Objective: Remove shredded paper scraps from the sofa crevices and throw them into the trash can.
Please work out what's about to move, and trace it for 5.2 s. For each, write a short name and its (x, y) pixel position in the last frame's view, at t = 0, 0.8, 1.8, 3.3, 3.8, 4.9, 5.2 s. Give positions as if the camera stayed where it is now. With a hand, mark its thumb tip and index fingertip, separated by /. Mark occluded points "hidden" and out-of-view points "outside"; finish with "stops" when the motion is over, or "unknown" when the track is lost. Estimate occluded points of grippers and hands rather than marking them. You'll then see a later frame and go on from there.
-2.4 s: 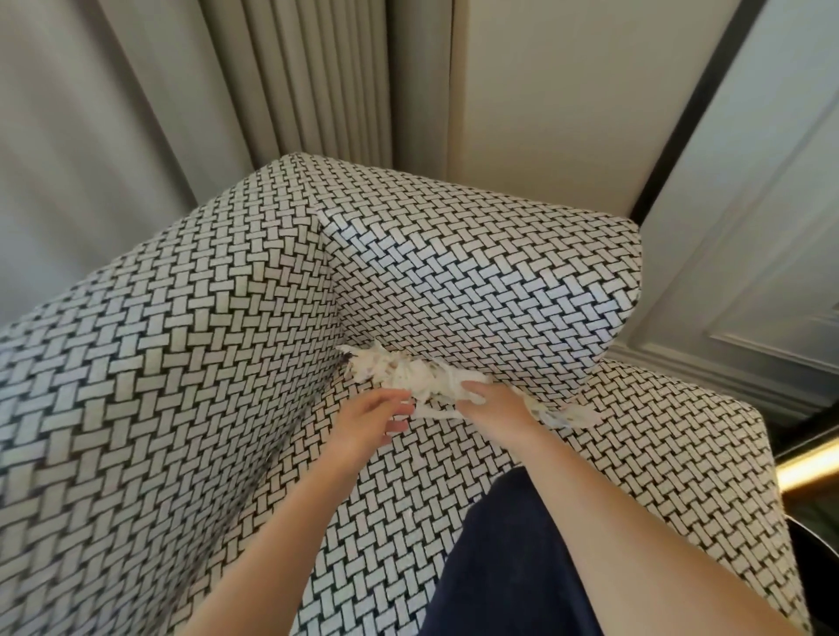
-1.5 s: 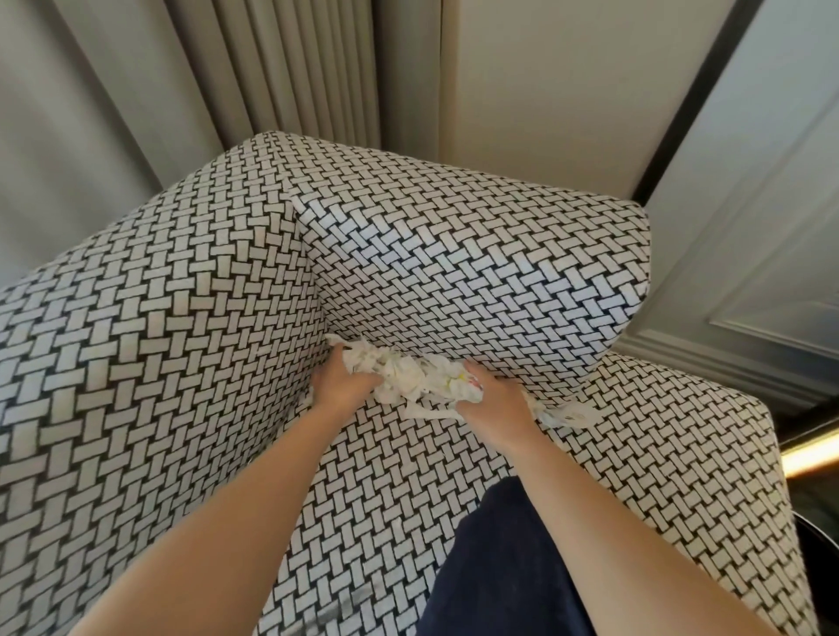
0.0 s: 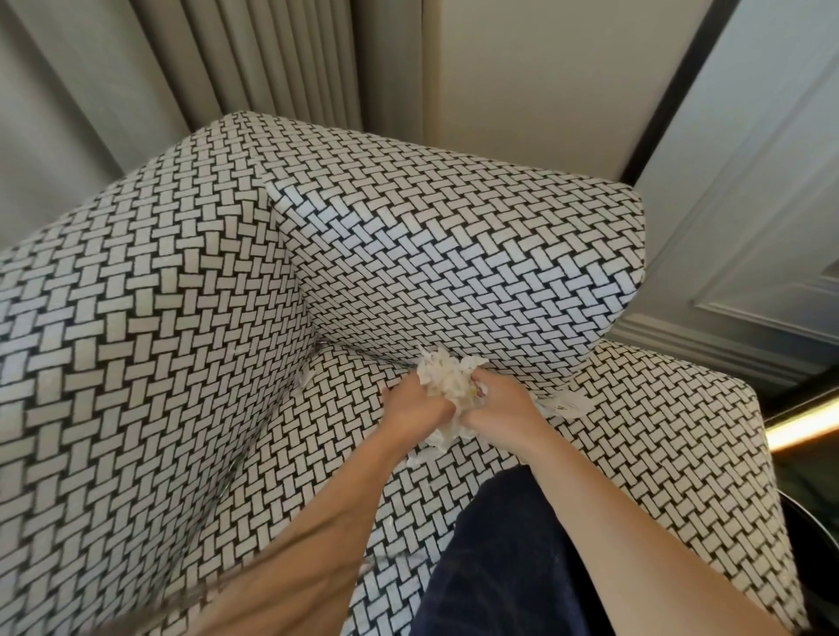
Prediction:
pile of shredded white paper: (447, 383) (407, 420) (411, 404) stops
narrow white paper scrap: hidden hidden hidden (370, 392) (372, 355) outside outside
wide white paper scrap: hidden hidden hidden (428, 352) (450, 357) outside outside
left hand: (454, 421)/(461, 391) (396, 385)/(386, 365) (337, 370)/(347, 359) (386, 399)/(389, 385) (364, 371)/(369, 348) outside outside
right hand: (466, 417)/(448, 392) (433, 411)/(447, 383) (415, 381)/(417, 360) (432, 363)/(440, 333) (470, 355)/(464, 355) outside outside

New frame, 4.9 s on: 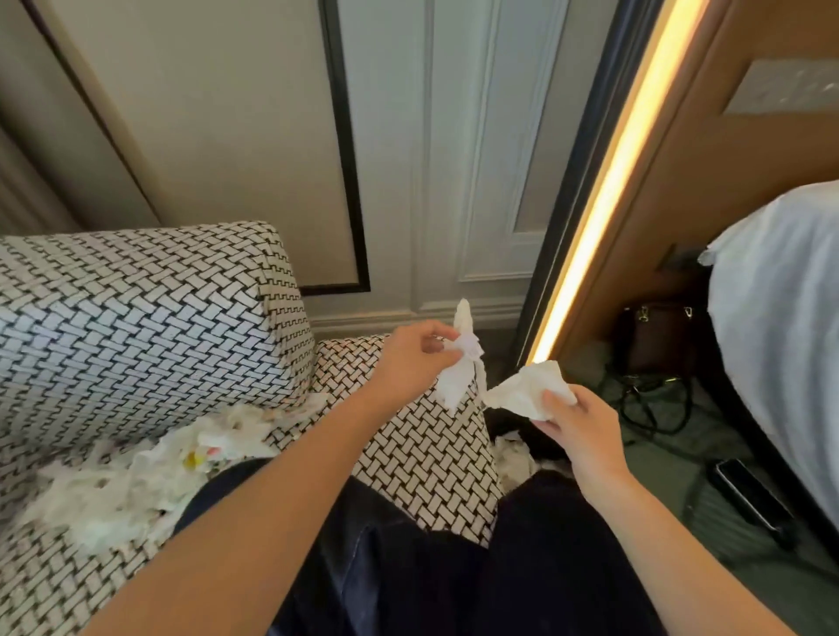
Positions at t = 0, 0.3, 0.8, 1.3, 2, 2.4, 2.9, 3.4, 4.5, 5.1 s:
narrow white paper scrap: (459, 357) (520, 388) (535, 420) hidden hidden hidden hidden hidden hidden hidden
wide white paper scrap: (528, 391) (577, 415) (570, 407) hidden hidden hidden hidden hidden hidden hidden
small pointed white paper scrap: hidden hidden hidden hidden hidden hidden hidden (100, 464) (118, 440) (205, 388)
crumpled white paper scrap: hidden hidden hidden hidden hidden hidden hidden (177, 436) (204, 400) (284, 403)
left hand: (461, 347)/(461, 329) (522, 380)/(520, 365) (542, 395)/(543, 365) (528, 398)/(534, 385) (314, 365)/(326, 354) (93, 420)/(114, 404) (55, 495)/(77, 477) (88, 487)/(106, 456) (104, 453)/(106, 429) (181, 393)/(180, 371)
right hand: (546, 395)/(542, 388) (596, 418)/(591, 411) (580, 409)/(579, 406) (568, 408)/(569, 406) (359, 373)/(354, 367) (162, 423)/(166, 422) (201, 478)/(216, 483) (180, 436)/(180, 441) (208, 428)/(197, 361) (282, 409)/(284, 391)

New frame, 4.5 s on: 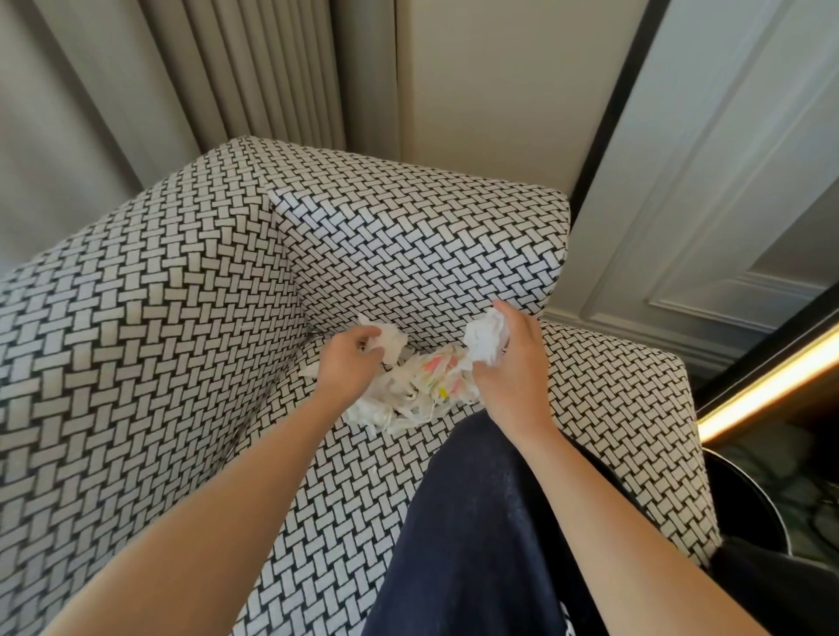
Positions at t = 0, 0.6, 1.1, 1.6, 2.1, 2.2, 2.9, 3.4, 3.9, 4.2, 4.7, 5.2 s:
small pointed white paper scrap: (387, 341) (493, 326) (655, 360) (772, 432) hidden hidden hidden hidden hidden hidden hidden hidden
crumpled white paper scrap: (485, 336) (554, 365) (748, 425) outside (754, 497) hidden hidden hidden hidden hidden hidden hidden
left hand: (379, 348)/(378, 328) (476, 324)/(476, 304) (638, 368)/(631, 359) (786, 459)/(753, 426) (765, 460)/(749, 435) (761, 455)/(753, 436) (689, 376)/(685, 371) (432, 319)/(440, 315) (339, 369)/(346, 363) (327, 380)/(333, 373) (363, 397)/(310, 358) (344, 394)/(335, 382)
right hand: (480, 361)/(491, 300) (552, 369)/(557, 355) (753, 416)/(754, 415) outside (809, 482)/(833, 502) (810, 475)/(838, 501) (710, 365)/(703, 358) (466, 309)/(458, 306) (354, 421)/(338, 403) (362, 415)/(353, 404) (399, 337)/(391, 339) (404, 338)/(397, 342)

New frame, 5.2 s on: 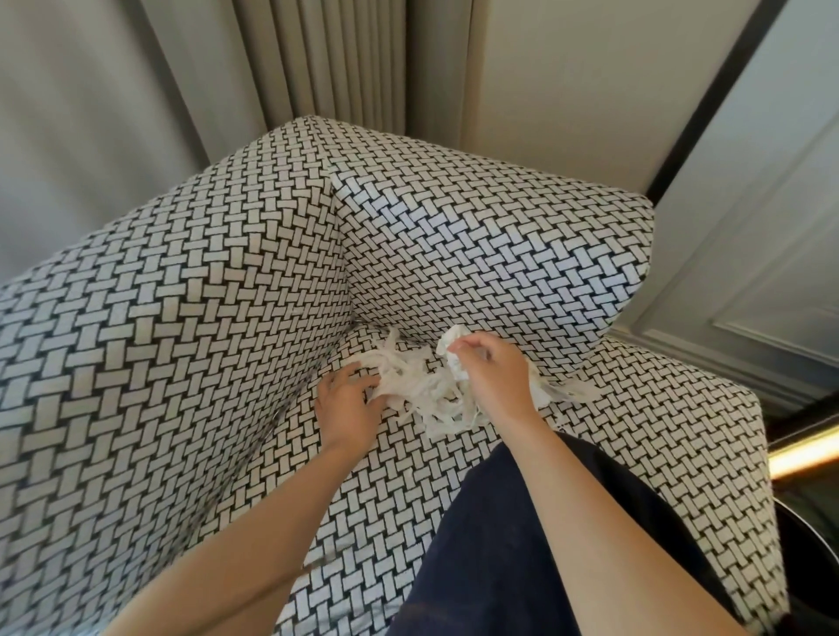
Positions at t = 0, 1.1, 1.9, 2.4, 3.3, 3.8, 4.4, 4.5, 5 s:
small white paper wad: (454, 345) (472, 344) (785, 420) outside outside hidden hidden hidden hidden
long ragged white paper scrap: (395, 368) (399, 340) (661, 314) outside hidden hidden hidden hidden hidden
left hand: (385, 389)/(376, 375) (368, 329)/(374, 349) (622, 288)/(626, 307) (825, 430)/(815, 446) outside outside (679, 345)/(697, 354) (618, 323)/(635, 331) (407, 305)/(424, 305)
right hand: (456, 341)/(448, 345) (468, 353)/(458, 349) (777, 418)/(777, 402) outside outside outside (773, 399)/(763, 388) (714, 367)/(701, 356) (473, 334)/(464, 329)

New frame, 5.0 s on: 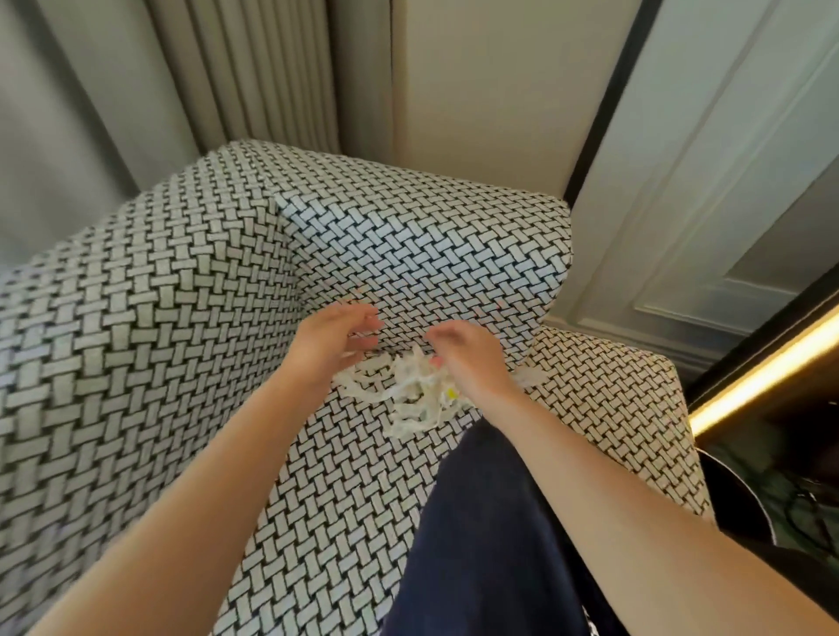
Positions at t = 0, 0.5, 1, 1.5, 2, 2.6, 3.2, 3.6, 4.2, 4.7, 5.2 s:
paper scrap with yellow and pink marks: (448, 391) (444, 385) (441, 380) (444, 340) (440, 340) (458, 343) (648, 360) (771, 423) (782, 478) (703, 503) (703, 503)
white paper strip: hidden hidden hidden hidden (386, 380) (406, 351) (611, 355) (744, 406) (803, 428) hidden hidden
left hand: (365, 311)/(380, 309) (347, 361)/(362, 355) (366, 385)/(364, 372) (387, 398)/(348, 339) (370, 387)/(374, 376) (390, 349)/(378, 336) (599, 351)/(582, 334) (728, 402)/(718, 384) (797, 435)/(785, 418) (778, 462)/(768, 432) (735, 417)/(741, 410)
right hand: (429, 332)/(420, 329) (409, 392)/(395, 379) (439, 345)/(442, 331) (451, 337)/(460, 316) (449, 340)/(455, 318) (473, 340)/(481, 317) (690, 358)/(698, 336) (822, 420)/outside (835, 469)/outside (797, 476)/(773, 473) (676, 456)/(686, 434)

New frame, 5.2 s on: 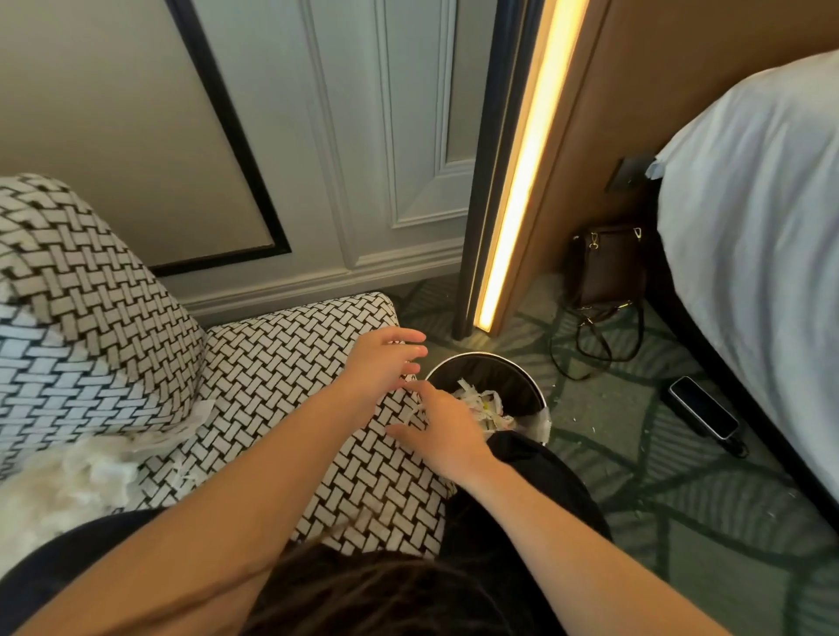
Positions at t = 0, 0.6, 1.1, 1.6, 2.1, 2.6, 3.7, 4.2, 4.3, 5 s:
twisted white paper scrap: hidden hidden hidden hidden hidden hidden outside outside outside (444, 354)
ragged white paper clump: hidden hidden hidden hidden hidden hidden (8, 560) outside outside (336, 377)
left hand: (418, 348)/(426, 334) (401, 364)/(409, 351) (319, 363)/(326, 348) outside outside outside outside outside outside (302, 366)/(279, 415)
right hand: (386, 420)/(402, 379) (476, 369)/(478, 357) (367, 326)/(365, 318) outside outside outside outside outside outside (447, 362)/(438, 362)

